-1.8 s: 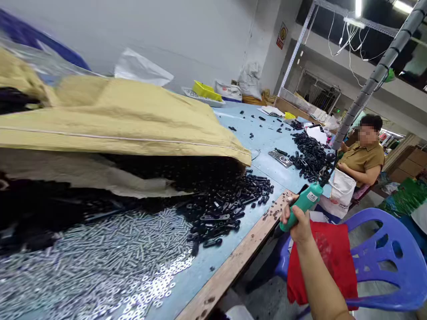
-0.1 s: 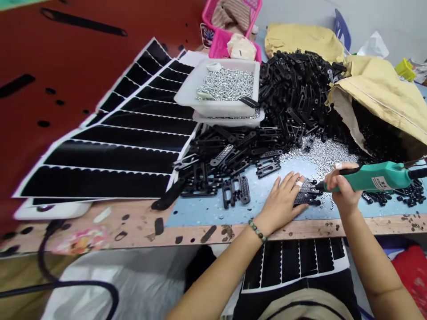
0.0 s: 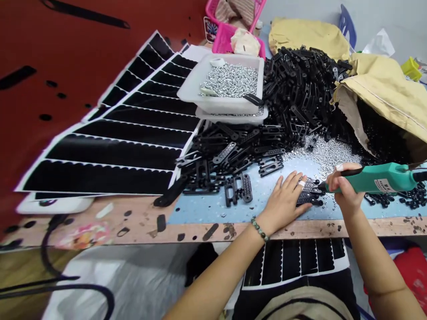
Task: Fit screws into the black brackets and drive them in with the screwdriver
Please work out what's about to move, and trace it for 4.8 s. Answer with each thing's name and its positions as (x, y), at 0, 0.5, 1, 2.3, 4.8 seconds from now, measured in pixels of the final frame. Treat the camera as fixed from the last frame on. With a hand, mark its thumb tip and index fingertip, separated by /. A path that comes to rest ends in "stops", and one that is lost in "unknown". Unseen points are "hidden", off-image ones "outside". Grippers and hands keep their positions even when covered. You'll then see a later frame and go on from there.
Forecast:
green electric screwdriver: (375, 180) (354, 168) (341, 171) (348, 162) outside
right hand: (337, 178)/(340, 170) (333, 171)/(334, 165) (327, 175)/(329, 169) (326, 164)/(327, 156) outside

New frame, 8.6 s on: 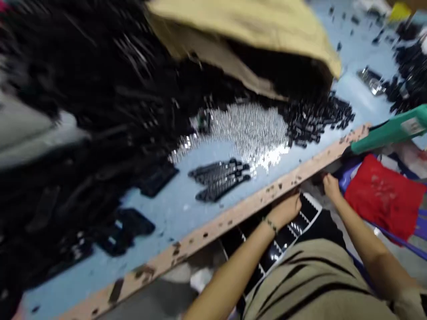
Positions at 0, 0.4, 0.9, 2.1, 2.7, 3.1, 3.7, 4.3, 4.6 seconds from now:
bunch of assembled black brackets: (220, 179) (220, 179) (220, 179) (210, 190) (207, 191) (187, 193) (192, 199) (193, 197) (173, 197)
sheet of black adhesive pads: (277, 240) (266, 251) stops
strip of black adhesive pads: hidden (302, 195) (226, 214) (198, 246) (207, 238) (183, 241) (186, 251) (179, 245) (144, 253)
left hand: (308, 199)/(308, 192) (293, 196)/(324, 213) (233, 214)/(249, 190) (193, 238)/(205, 219) (195, 231)/(212, 210) (188, 231)/(206, 219) (185, 239)/(188, 217) (182, 233)/(194, 209) (148, 240)/(163, 204)

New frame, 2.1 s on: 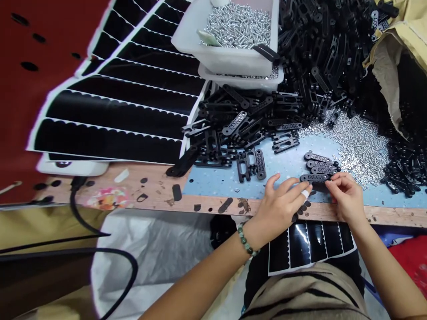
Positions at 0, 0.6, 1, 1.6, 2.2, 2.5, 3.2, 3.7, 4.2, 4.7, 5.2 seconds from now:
bunch of assembled black brackets: (320, 169) (320, 169) (322, 166) (318, 171) (319, 170) (325, 167) (323, 171) (324, 166) (322, 171) (318, 171) (326, 160)
strip of black adhesive pads: (302, 208) (307, 206) (301, 198) (295, 206) (296, 198) (293, 193) (307, 199) (305, 192) (300, 192) (302, 193) hidden
left hand: (301, 199)/(314, 191) (302, 194)/(317, 187) (310, 195)/(319, 194) (297, 195)/(307, 182) (301, 192)/(315, 179) (296, 185)/(316, 167) (312, 191)/(323, 177) (308, 187)/(325, 173) (302, 182)/(314, 168) (305, 184)/(316, 170) (299, 185)/(317, 168)
right hand: (328, 181)/(330, 191) (325, 180)/(329, 188) (323, 193)/(324, 182) (323, 178)/(321, 180) (318, 177)/(322, 168) (323, 191)/(315, 192) (329, 168)/(329, 170) (322, 179)/(319, 172) (330, 163)/(328, 165) (324, 162)/(321, 164) (310, 181)/(301, 181)

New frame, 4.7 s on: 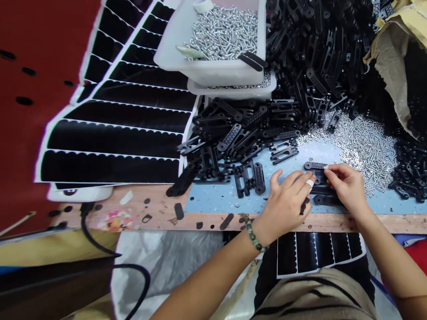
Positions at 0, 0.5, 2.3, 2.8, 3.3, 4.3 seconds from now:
bunch of assembled black brackets: (321, 181) (328, 173) (326, 154) (326, 165) (325, 177) (315, 198)
right hand: (327, 171)/(324, 172) (312, 197)/(301, 199) (316, 169)/(328, 151) unknown

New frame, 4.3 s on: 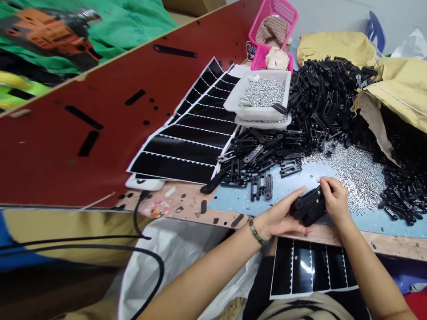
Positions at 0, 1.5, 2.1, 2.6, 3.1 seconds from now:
bunch of assembled black brackets: (310, 205) (314, 196) (314, 196) (311, 195) (312, 187)
strip of black adhesive pads: hidden (297, 251) (296, 250) (301, 245) (307, 245)
left hand: (305, 190)/(318, 206) (305, 236)/(316, 224) (305, 234)/(315, 222) (305, 240)/(313, 218) (310, 234)/(319, 218)
right hand: (322, 182)/(317, 184) (323, 208)/(321, 210) (322, 208)/(320, 210) (317, 209)/(319, 197) (318, 201)/(322, 194)

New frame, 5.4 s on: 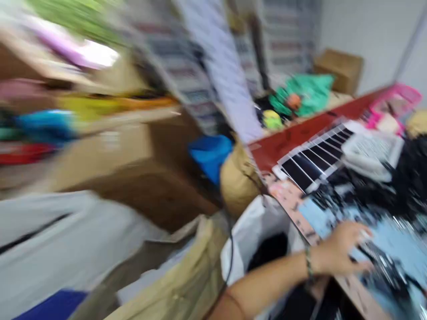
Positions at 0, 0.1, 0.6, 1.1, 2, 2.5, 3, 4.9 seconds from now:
bunch of assembled black brackets: (385, 269) (385, 254) (383, 254) (386, 257) (387, 261) (387, 262) (389, 260) (377, 245)
left hand: (359, 259)/(369, 246) (365, 264)/(375, 251) (376, 293)/(384, 270) (383, 308)/(387, 267) (384, 276)/(390, 263) (384, 275)/(392, 262) (388, 273)/(399, 262) outside
right hand: (339, 206)/(343, 197) (389, 246)/(387, 244) (400, 268)/(394, 268) (400, 267)/(409, 260) (404, 258)/(400, 261) (404, 258)/(400, 260) (418, 269)/outside outside

